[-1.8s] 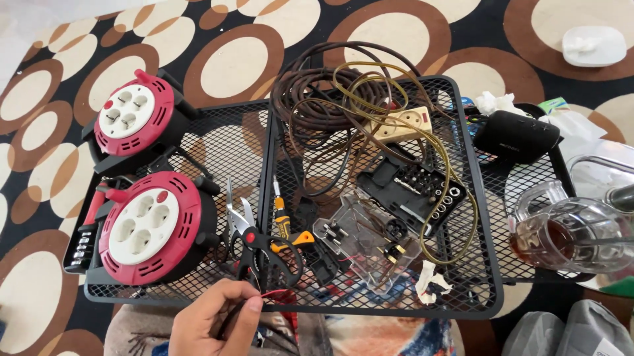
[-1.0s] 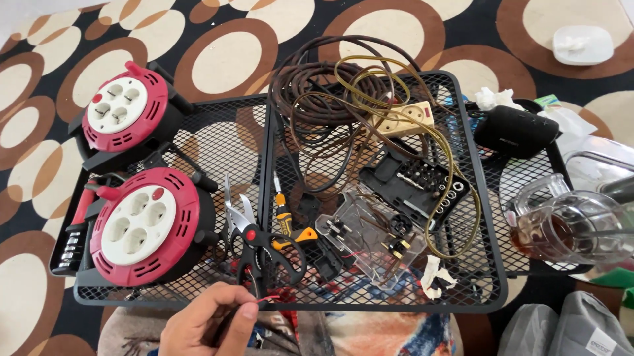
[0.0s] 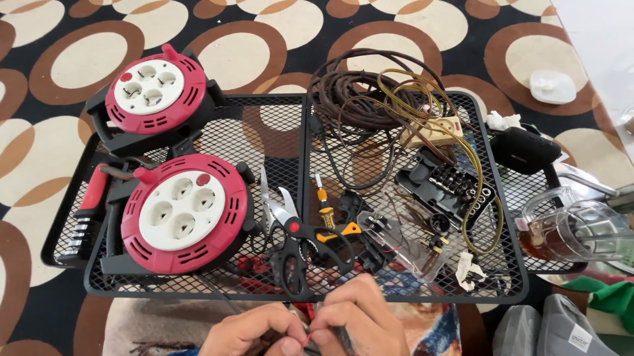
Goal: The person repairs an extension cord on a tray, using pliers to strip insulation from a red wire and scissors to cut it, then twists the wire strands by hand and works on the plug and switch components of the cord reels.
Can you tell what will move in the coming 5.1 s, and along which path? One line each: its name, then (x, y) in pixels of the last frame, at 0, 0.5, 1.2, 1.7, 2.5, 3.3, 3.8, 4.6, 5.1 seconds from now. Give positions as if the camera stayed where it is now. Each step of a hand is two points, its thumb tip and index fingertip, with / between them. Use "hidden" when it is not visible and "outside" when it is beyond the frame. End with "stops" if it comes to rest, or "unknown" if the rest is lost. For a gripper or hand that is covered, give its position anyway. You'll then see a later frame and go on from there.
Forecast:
black cord with red wire end: (304, 342) (301, 344) (302, 349) (302, 344) (307, 349) (294, 320) (274, 318) (261, 317) (255, 286)
black kitchen shears with red pivot: (296, 233) (296, 233) (296, 233) (296, 233) (296, 233) (296, 233) (297, 231) (289, 231) (328, 320)
left hand: (295, 342)/(296, 341) (293, 342)/(293, 341) (295, 349)/(289, 347) (295, 341)/(290, 340) (296, 344)/(299, 345) (280, 324)/(284, 325) (266, 323)/(265, 315) (252, 323)/(250, 315) (246, 298)/(249, 292)
right hand: (311, 326)/(324, 322) (302, 336)/(313, 326) (299, 342)/(317, 335) (302, 343)/(315, 332) (311, 352)/(321, 348) (308, 306)/(316, 302) (298, 281)/(308, 249) (298, 272)/(303, 217) (334, 314)/(324, 287)

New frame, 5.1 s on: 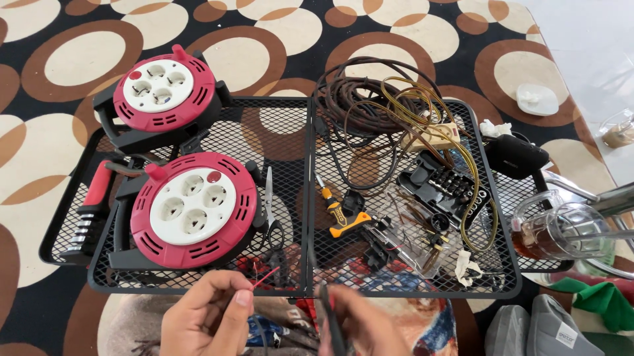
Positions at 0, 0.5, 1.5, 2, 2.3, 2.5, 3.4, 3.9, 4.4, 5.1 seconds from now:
black cord with red wire end: (254, 287) (267, 297) (273, 310) stops
black kitchen shears with red pivot: (328, 318) (278, 320) (278, 318) (279, 322) stops
left hand: (245, 298)/(247, 292) (260, 304)/(263, 297) (265, 310)/(266, 310) (265, 312)/(267, 313) (268, 313)/(268, 314) (266, 314)/(267, 317) (267, 314)/(268, 317) (268, 312)/(272, 313) (270, 311)/(275, 313) (269, 312)/(277, 310)
right hand: (332, 315)/(322, 288) (294, 345)/(282, 328) (292, 342)/(280, 321) (292, 346)/(276, 327) (296, 345)/(281, 326) (299, 345)/(284, 324) (296, 348)/(281, 326) (299, 340)/(288, 321) stops

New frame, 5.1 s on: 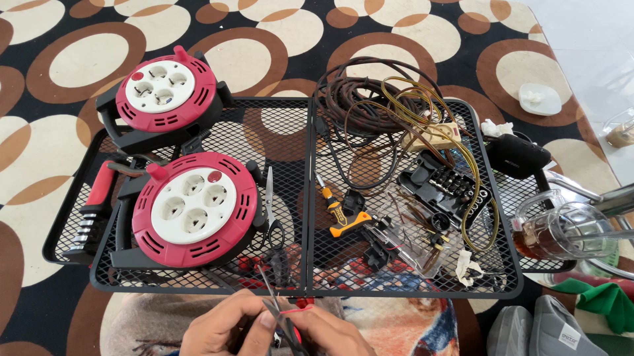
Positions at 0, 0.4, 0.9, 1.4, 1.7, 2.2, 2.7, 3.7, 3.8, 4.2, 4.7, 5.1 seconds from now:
black cord with red wire end: (278, 313) (278, 312) (256, 302) (264, 307) (274, 318) (273, 320) (275, 322) (280, 322) (280, 322) (282, 324) (280, 324) (275, 323)
black kitchen shears with red pivot: (283, 322) (283, 322) (321, 233) (314, 239) stops
left hand: (270, 312)/(278, 311) (271, 310)/(277, 310) (246, 305)/(247, 297) (255, 307)/(255, 302) (265, 317)/(263, 314) (267, 319)/(265, 314) (272, 317)/(266, 318) (273, 318)/(267, 320) (275, 319)/(268, 320) (276, 321)/(269, 323) (276, 320)/(267, 322) (268, 320)/(263, 322)
right hand: (299, 340)/(289, 320) (297, 338)/(285, 315) (319, 266)/(339, 221) (285, 328)/(294, 291) (280, 314)/(293, 308) (277, 319)/(287, 314) (280, 326)/(290, 318) (288, 321)/(297, 317) (289, 323)/(298, 319) (291, 320)/(298, 318) (288, 323)/(297, 319) (287, 326)/(300, 310)

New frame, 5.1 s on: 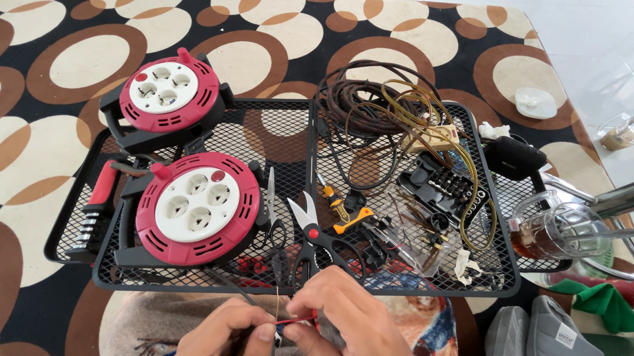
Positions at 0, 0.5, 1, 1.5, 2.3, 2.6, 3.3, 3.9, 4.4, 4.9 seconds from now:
black cord with red wire end: (276, 322) (280, 327) (292, 302) (282, 285) (277, 297) (285, 304) (286, 310) (291, 328) (291, 346) (286, 323)
left hand: (269, 320)/(264, 322) (274, 326)/(266, 328) (282, 298)/(278, 303) (271, 289)/(271, 289) (265, 305)/(267, 300) (274, 308)/(277, 305) (276, 312)/(278, 309) (281, 329)/(280, 328) (282, 349)/(276, 343) (276, 324)/(276, 319)
right hand: (289, 326)/(301, 309) (288, 327)/(300, 323) (310, 296)/(314, 291) (324, 284)/(328, 278) (444, 247)/(443, 239) (422, 251)/(423, 236) (402, 249)/(402, 239) (418, 243)/(418, 231) (314, 354)/(309, 295) (305, 328)/(313, 319)

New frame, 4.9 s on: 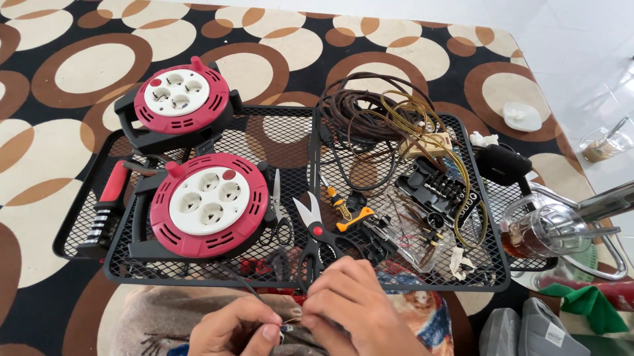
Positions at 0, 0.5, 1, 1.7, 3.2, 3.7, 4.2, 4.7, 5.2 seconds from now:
black cord with red wire end: (284, 323) (289, 322) (294, 325) (297, 321) (307, 313) (307, 310) (308, 312) stops
left hand: (273, 327)/(273, 322) (276, 323)/(277, 318) (284, 326)/(282, 324) (288, 326)/(285, 321) (301, 319)/(300, 313) (296, 319)/(297, 312) (299, 320)/(300, 311) (302, 318)/(300, 310) (304, 317)/(306, 312)
right hand: (304, 326)/(312, 316) (321, 324)/(336, 296) (297, 334)/(311, 320) (301, 344)/(317, 305) (306, 310)/(325, 313) (307, 341)/(327, 294) (310, 316)/(324, 311) (312, 333)/(325, 298) (313, 317)/(326, 312)

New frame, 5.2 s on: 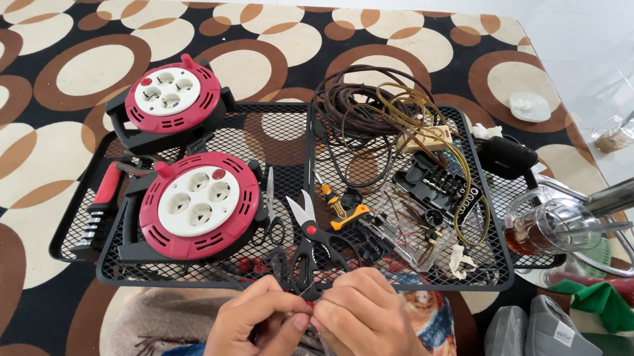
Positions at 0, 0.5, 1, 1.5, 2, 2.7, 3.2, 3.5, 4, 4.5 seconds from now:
black cord with red wire end: (311, 312) (318, 305) (310, 299) (317, 302) (308, 302) (307, 301) (297, 308) (307, 309) (317, 305) (316, 309)
left hand: (304, 317)/(306, 312) (310, 308)/(310, 307) (302, 306)/(304, 301) (308, 310)/(310, 303) (301, 310)/(303, 305) (304, 308)/(304, 303) (290, 317)/(291, 314) (298, 313)/(298, 310) (311, 312)/(311, 305) (307, 316)/(309, 307)
right hand: (312, 317)/(324, 312) (326, 298)/(344, 311) (305, 319)/(320, 291) (331, 288)/(349, 306) (313, 312)/(319, 299) (306, 319)/(317, 302) (300, 312)/(309, 300) (311, 308)/(326, 308) (308, 325)/(328, 297) (321, 322)/(327, 308)

